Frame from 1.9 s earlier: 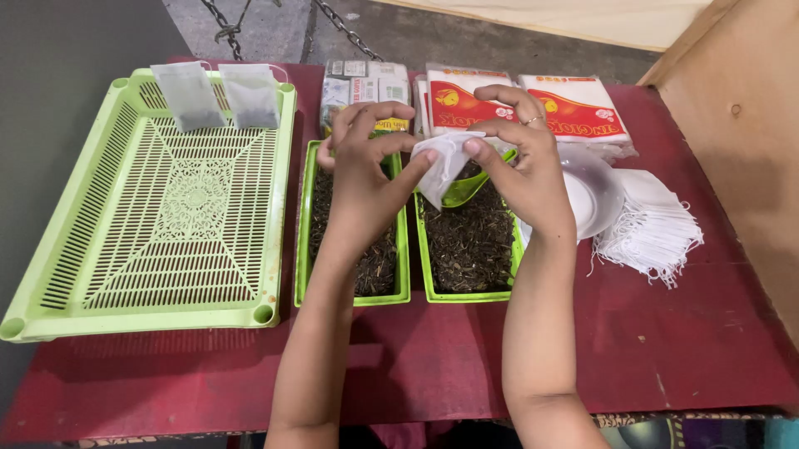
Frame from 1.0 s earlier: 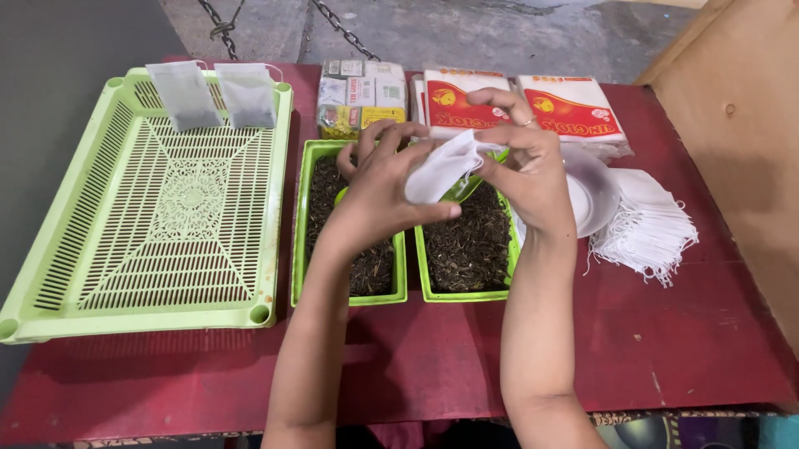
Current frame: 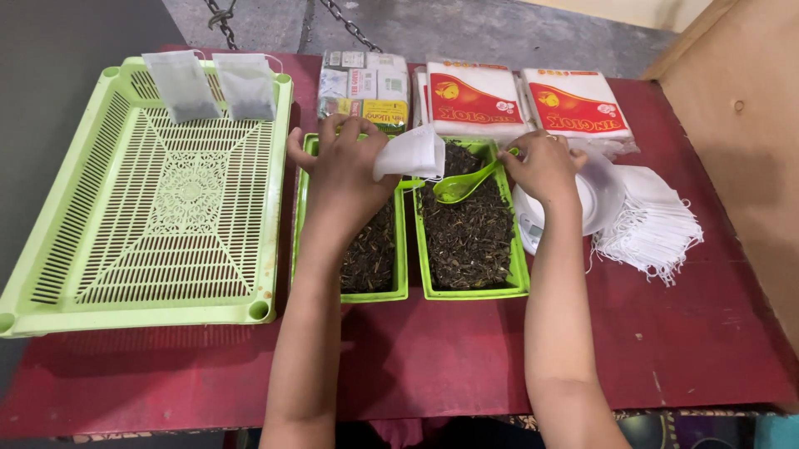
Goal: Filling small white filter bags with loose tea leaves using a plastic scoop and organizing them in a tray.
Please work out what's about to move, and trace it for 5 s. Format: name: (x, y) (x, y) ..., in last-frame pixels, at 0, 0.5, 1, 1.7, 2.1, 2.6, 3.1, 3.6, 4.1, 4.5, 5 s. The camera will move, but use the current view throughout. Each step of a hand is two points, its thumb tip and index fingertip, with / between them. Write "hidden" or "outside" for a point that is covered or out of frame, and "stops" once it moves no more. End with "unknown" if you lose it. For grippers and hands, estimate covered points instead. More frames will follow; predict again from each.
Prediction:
white drawstring filter bag: (412, 155) (414, 153) (414, 153) (415, 155) (415, 155) (416, 157) (416, 159) (418, 161) (421, 166) (422, 169) (423, 176)
green plastic scoop: (467, 182) (456, 184) (460, 184) (470, 155) (465, 176) (467, 172) (496, 187) (474, 168) (475, 180) (490, 178) (518, 159)
left hand: (393, 175)/(386, 156) (393, 175)/(388, 151) (393, 172)/(387, 155) (393, 171)/(388, 154) (392, 173)/(388, 154) (394, 175)/(390, 156) (397, 174)/(391, 163) (395, 178)/(391, 162) (398, 182)/(394, 164) (400, 184)/(394, 169) (403, 191)/(392, 185)
right hand: (503, 158)/(507, 155) (477, 170)/(481, 169) (480, 160)/(493, 157) (491, 154)/(493, 151) (485, 175)/(483, 168) (486, 175)/(484, 173) (523, 185)/(520, 183) (497, 169)/(495, 164) (492, 177)/(490, 172) (514, 164)/(518, 167) (569, 137)/(571, 151)

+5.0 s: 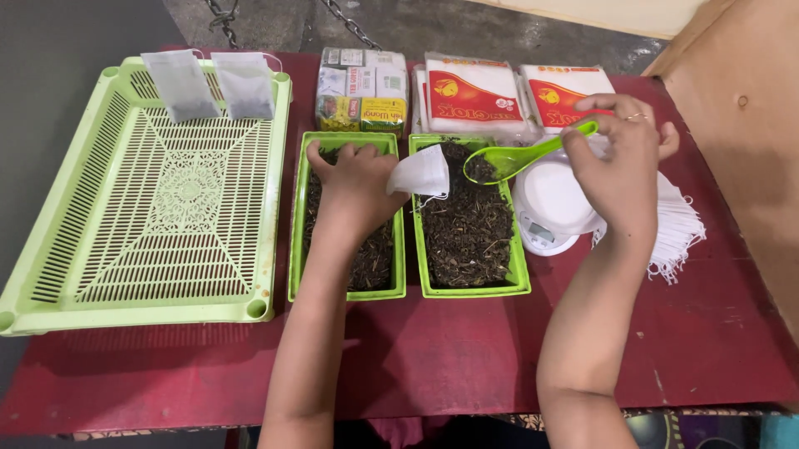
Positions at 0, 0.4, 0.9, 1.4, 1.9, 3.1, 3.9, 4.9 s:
white drawstring filter bag: (422, 173) (434, 181) (439, 176) (433, 158) (416, 149) (454, 156) (467, 139) (455, 127)
green plastic scoop: (517, 156) (511, 162) (486, 142) (525, 111) (472, 181) (467, 195) stops
left hand: (402, 189)/(391, 183) (423, 204)/(409, 194) (450, 206)/(421, 186) (434, 187)/(415, 178) (413, 182)/(393, 152) (459, 212)/(434, 155) (448, 182)/(433, 159) (463, 171)/(447, 156)
right hand: (569, 133)/(571, 148) (555, 134)/(561, 159) (530, 146)/(525, 136) (600, 113)/(588, 107) (502, 156)/(507, 158) (479, 153)/(484, 151) (477, 170)/(494, 167) (479, 170)/(486, 165)

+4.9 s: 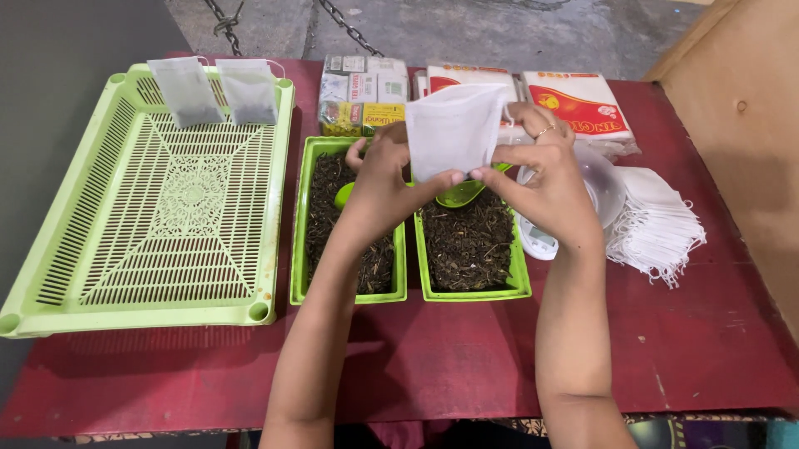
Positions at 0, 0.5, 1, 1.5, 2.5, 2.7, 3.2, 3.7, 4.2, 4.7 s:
white drawstring filter bag: (454, 132) (466, 167) (464, 170) (453, 167) (454, 169) (451, 171) (470, 177) (466, 177) (455, 175) (462, 183)
left hand: (462, 175)/(447, 161) (466, 194)/(450, 163) (443, 150)/(444, 148) (435, 147)/(433, 143) (443, 155)/(442, 154) (429, 144)/(428, 144) (457, 166)/(449, 128) (444, 158)/(438, 157) (443, 156)/(442, 152) (447, 167)/(443, 160)
right hand: (478, 175)/(485, 170) (495, 149)/(510, 148) (510, 149)/(492, 128) (488, 155)/(490, 152) (490, 149)/(497, 152) (493, 155)/(496, 152) (467, 172)/(489, 167) (453, 183)/(472, 159) (472, 162)/(468, 146) (472, 163)/(487, 155)

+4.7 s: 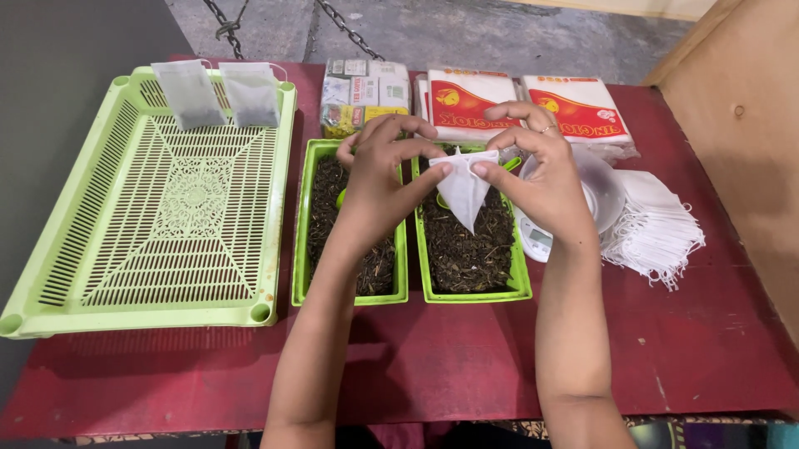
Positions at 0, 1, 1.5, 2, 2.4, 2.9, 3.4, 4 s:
white drawstring filter bag: (463, 185) (456, 185) (459, 175) (454, 165) stops
green plastic scoop: (492, 178) (492, 178) (492, 178) (492, 178) (469, 191) (471, 191) (483, 184) (496, 177)
left hand: (448, 169)/(444, 163) (462, 189)/(454, 153) (459, 216)/(443, 189) (435, 200)/(421, 171) stops
right hand: (473, 165)/(488, 158) (477, 165)/(484, 159) (504, 161)/(501, 153) (508, 167)/(517, 167) (509, 153)/(511, 148) (500, 171)/(497, 165) (493, 163)/(480, 157) (493, 179)/(500, 179)

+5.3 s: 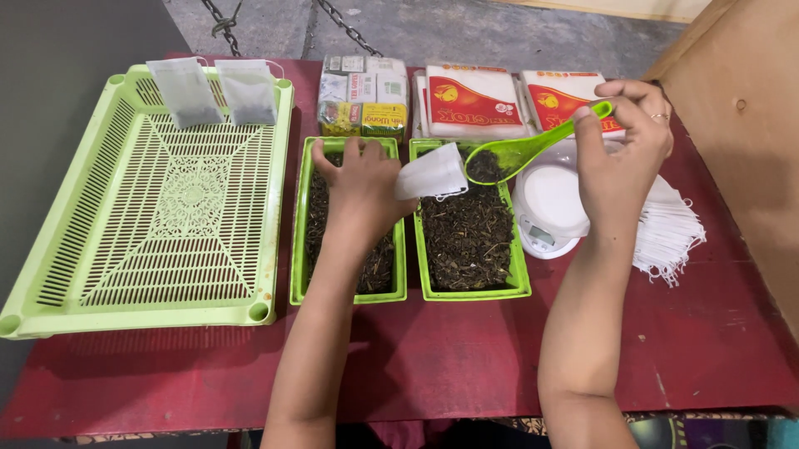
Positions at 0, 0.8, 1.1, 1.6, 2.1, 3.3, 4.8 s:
white drawstring filter bag: (433, 173) (440, 178) (430, 160) (430, 160) (433, 150) (457, 146) (439, 136)
green plastic scoop: (524, 150) (483, 147) (515, 106) (474, 174) stops
left hand: (413, 206)/(394, 181) (450, 211)/(421, 189) (433, 199)/(408, 176) (428, 194)/(404, 174) (435, 185)/(407, 165) (458, 198)/(443, 157) (441, 171)/(413, 144)
right hand: (587, 108)/(586, 110) (531, 159)/(527, 135) (585, 93)/(579, 93) (506, 147)/(513, 150) (459, 186)/(461, 163) (461, 167)/(466, 145) (461, 177)/(465, 150)

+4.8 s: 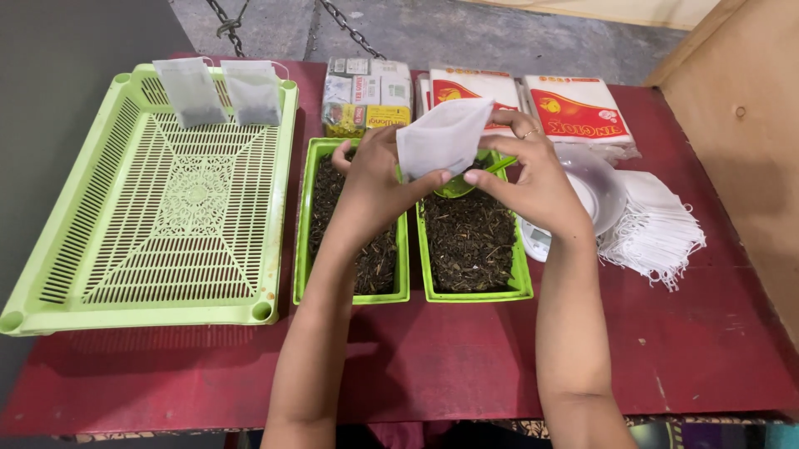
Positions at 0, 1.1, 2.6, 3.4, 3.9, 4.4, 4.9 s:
white drawstring filter bag: (443, 138) (473, 178) (454, 179) (454, 183) (447, 173) stops
green plastic scoop: (467, 182) (467, 182) (467, 182) (467, 182) (467, 182) (498, 163) (497, 158)
left hand: (446, 173)/(418, 146) (463, 179)/(455, 157) (444, 161)/(442, 155) (463, 219)/(453, 177) (425, 196)/(415, 174) stops
right hand: (465, 179)/(469, 152) (460, 176)/(475, 167) (473, 163)/(486, 154) (472, 176)/(478, 161) (510, 148)/(512, 128) (502, 155)/(508, 150) (486, 164)/(484, 157)

